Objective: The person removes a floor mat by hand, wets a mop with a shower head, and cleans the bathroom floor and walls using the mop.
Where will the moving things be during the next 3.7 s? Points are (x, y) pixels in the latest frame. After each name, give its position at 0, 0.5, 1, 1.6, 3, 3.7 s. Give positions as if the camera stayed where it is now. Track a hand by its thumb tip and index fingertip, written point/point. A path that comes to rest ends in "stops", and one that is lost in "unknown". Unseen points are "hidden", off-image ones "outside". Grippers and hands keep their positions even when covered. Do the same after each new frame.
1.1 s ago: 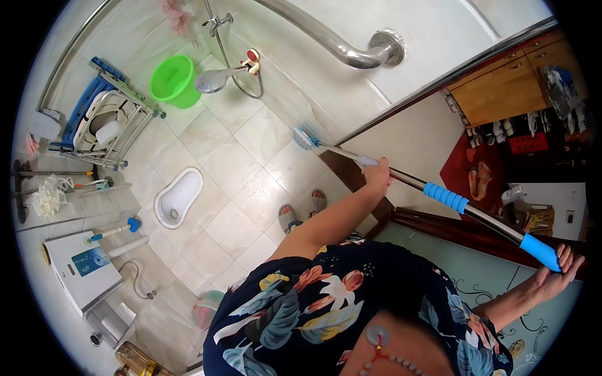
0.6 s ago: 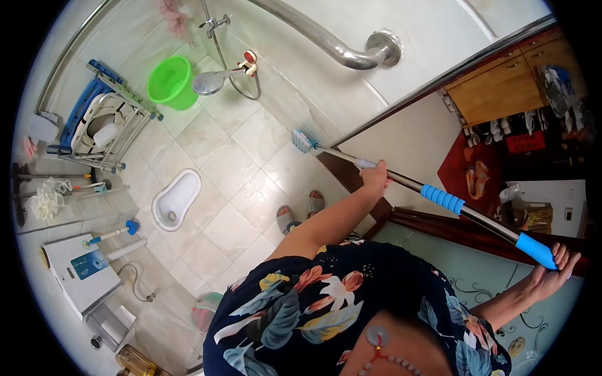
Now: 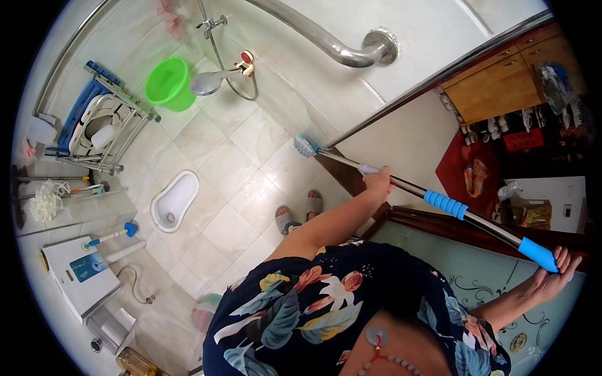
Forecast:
long-handled scrub mop with blue grips: (414, 190) (414, 192) (415, 193) (415, 190) (426, 215) (429, 227)
left hand: (385, 166)/(385, 176) (387, 168)/(388, 178) (390, 170)/(386, 180) (387, 167)/(386, 177) (399, 190)/(399, 199) (404, 201)/(404, 211)
right hand: (576, 258)/(565, 272) (574, 258)/(562, 274) (575, 262)/(563, 277) (571, 262)/(560, 276) (568, 287)/(556, 301) unknown

